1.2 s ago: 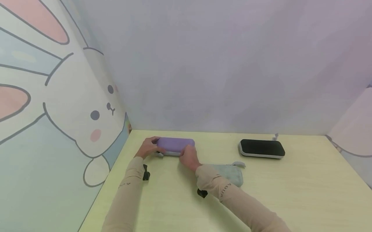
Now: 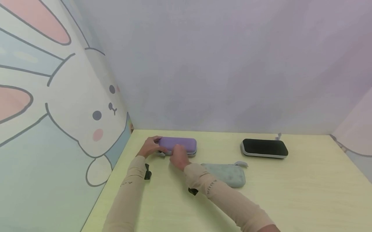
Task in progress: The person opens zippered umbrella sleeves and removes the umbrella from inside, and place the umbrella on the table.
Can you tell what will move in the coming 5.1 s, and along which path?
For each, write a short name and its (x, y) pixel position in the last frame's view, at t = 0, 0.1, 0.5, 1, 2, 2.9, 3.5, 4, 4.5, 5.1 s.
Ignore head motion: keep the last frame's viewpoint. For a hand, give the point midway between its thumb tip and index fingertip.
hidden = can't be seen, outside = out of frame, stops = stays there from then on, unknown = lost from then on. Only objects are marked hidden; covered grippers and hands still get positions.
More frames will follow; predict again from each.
purple zippered umbrella case: (177, 146) (177, 146) (178, 146) (178, 146) (176, 150) (176, 160) stops
left hand: (164, 145) (164, 145) (165, 145) (168, 145) (165, 149) (163, 170) (161, 175) stops
right hand: (172, 160) (171, 159) (169, 159) (172, 161) (190, 142) (187, 149) (187, 151) (184, 150) stops

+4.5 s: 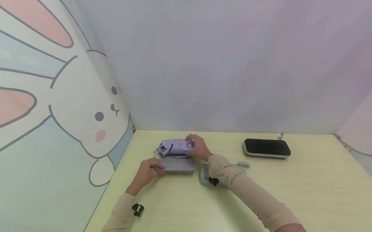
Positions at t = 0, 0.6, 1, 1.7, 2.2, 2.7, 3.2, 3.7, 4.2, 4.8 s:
folded lilac umbrella: (176, 147) (176, 146) (176, 146) (175, 138) (180, 133) (179, 134) stops
left hand: (163, 173) (162, 173) (161, 172) (161, 171) (161, 170) (159, 170) (159, 170) (164, 158) (174, 150) (183, 150)
right hand: (186, 149) (185, 148) (186, 147) (185, 138) (187, 133) (188, 134) (191, 137) (190, 135) (190, 136) (206, 139)

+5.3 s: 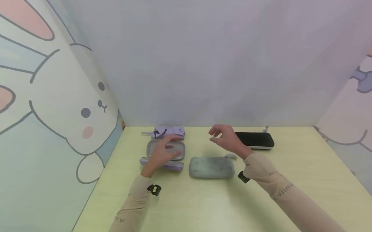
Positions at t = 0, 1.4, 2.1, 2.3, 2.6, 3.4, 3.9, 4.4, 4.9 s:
left hand: (181, 146) (201, 163) (200, 169) (200, 169) (201, 169) (202, 170) stops
right hand: (210, 138) (235, 157) (230, 159) (230, 158) (231, 159) (231, 160) (233, 160) (236, 161) (240, 163)

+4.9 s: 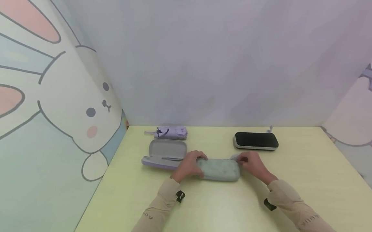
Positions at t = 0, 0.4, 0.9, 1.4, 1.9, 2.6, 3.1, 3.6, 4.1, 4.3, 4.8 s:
right hand: (241, 164) (245, 167) (245, 171) (245, 173) (245, 175) (245, 180) (243, 183) (240, 185) (236, 187) (236, 187) (232, 187)

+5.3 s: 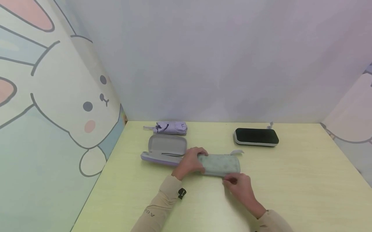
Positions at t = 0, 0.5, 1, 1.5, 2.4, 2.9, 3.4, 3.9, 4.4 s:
pale green zippered umbrella case: (218, 165) (218, 164) (218, 164) (218, 165) (218, 165) (217, 164) (215, 164) (212, 165) (210, 165)
left hand: (206, 166) (206, 166) (206, 166) (206, 166) (206, 167) (207, 170) (207, 172) (206, 176) (207, 178)
right hand: (225, 184) (220, 183) (217, 183) (215, 183) (215, 183) (217, 182) (218, 180) (220, 178) (221, 175)

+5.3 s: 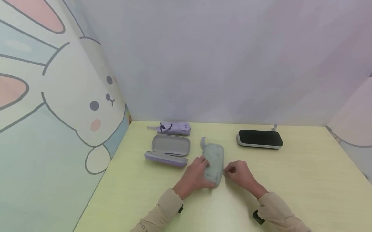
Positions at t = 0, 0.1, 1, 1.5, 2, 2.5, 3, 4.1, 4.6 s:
right hand: (227, 174) (227, 174) (228, 180) (229, 185) (230, 186) (231, 187) (232, 188) (228, 192) (229, 192)

